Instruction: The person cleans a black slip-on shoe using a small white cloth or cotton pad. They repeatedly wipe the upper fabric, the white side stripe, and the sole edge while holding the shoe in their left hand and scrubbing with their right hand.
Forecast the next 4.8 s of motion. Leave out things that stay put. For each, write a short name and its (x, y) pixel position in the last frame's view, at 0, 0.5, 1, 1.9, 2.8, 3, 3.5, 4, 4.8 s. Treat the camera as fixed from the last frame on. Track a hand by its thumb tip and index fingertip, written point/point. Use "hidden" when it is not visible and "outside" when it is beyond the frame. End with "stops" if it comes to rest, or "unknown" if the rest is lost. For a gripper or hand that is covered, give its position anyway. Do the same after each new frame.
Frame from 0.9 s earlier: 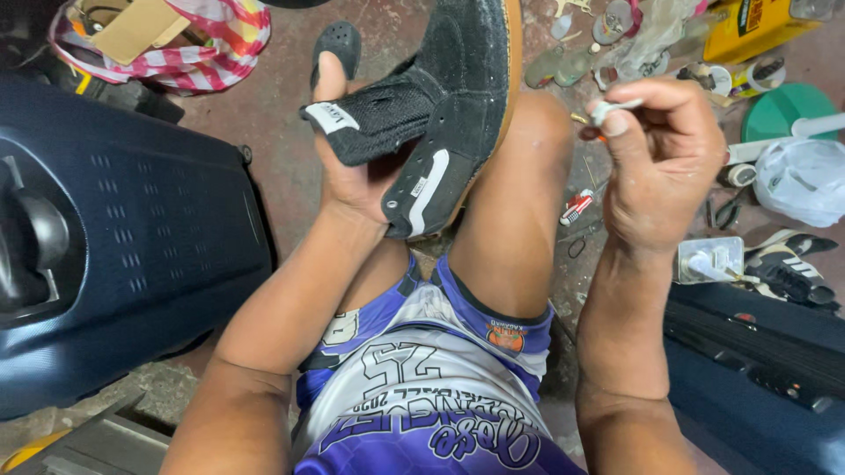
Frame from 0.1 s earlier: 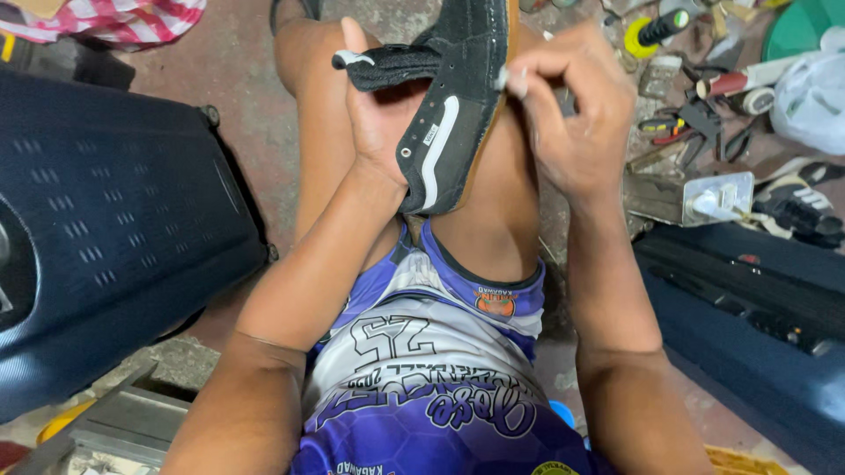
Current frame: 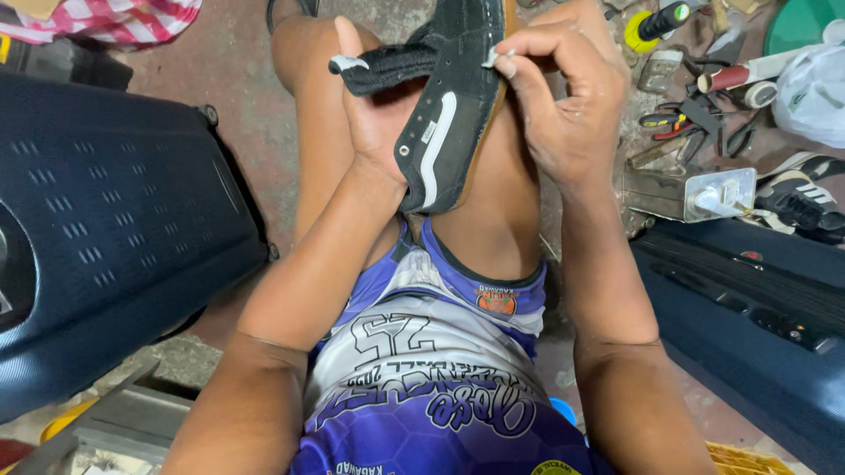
black sneaker with white stripe: (449, 103) (427, 109) (414, 107) (419, 75) (431, 81) (450, 82) (505, 55) stops
small white cloth wad: (494, 58) (472, 100) (457, 103) (536, 90) (647, 142) (610, 128) (572, 102) (549, 118) (566, 103)
clear bottle: outside outside outside outside outside outside hidden hidden (516, 48)
left hand: (331, 28)/(454, 35) (324, 52)/(387, 47) (309, 40)/(404, 43) (279, 40)/(408, 42) (392, 75)/(420, 80) (420, 76)/(433, 96) (567, 102)/(574, 89) (544, 119)/(543, 111) (514, 66)/(500, 54)
right hand: (508, 64)/(509, 59) (485, 99)/(490, 98) (465, 95)/(469, 92) (554, 92)/(552, 85) (651, 135)/(652, 133) (620, 127)/(620, 121) (575, 106)/(575, 102) (551, 112)/(545, 111) (568, 98)/(568, 95)

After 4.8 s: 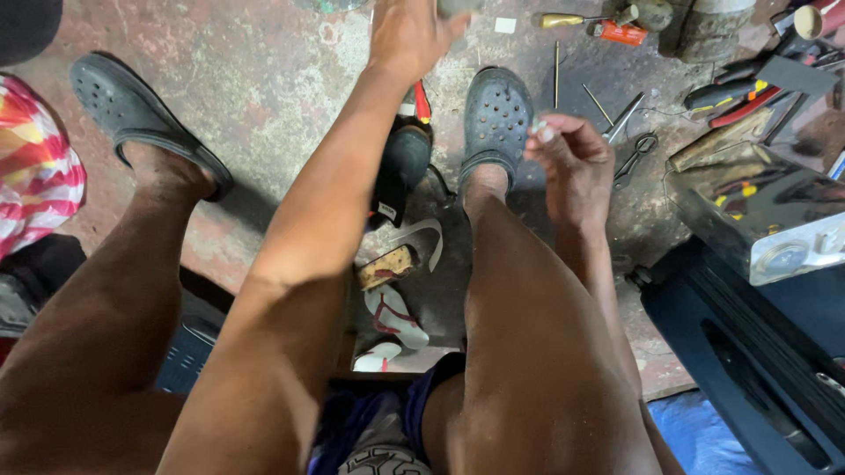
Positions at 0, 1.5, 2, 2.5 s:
small white cloth wad: (540, 128) (503, 91) (528, 87) (528, 132)
clear bottle: (456, 7) (452, 113) hidden hidden
left hand: (468, 22)/(443, 3) (432, 157)/(423, 105) unknown
right hand: (542, 120)/(542, 112) (494, 76)/(489, 70) (528, 70)/(525, 68) (527, 117)/(526, 115)

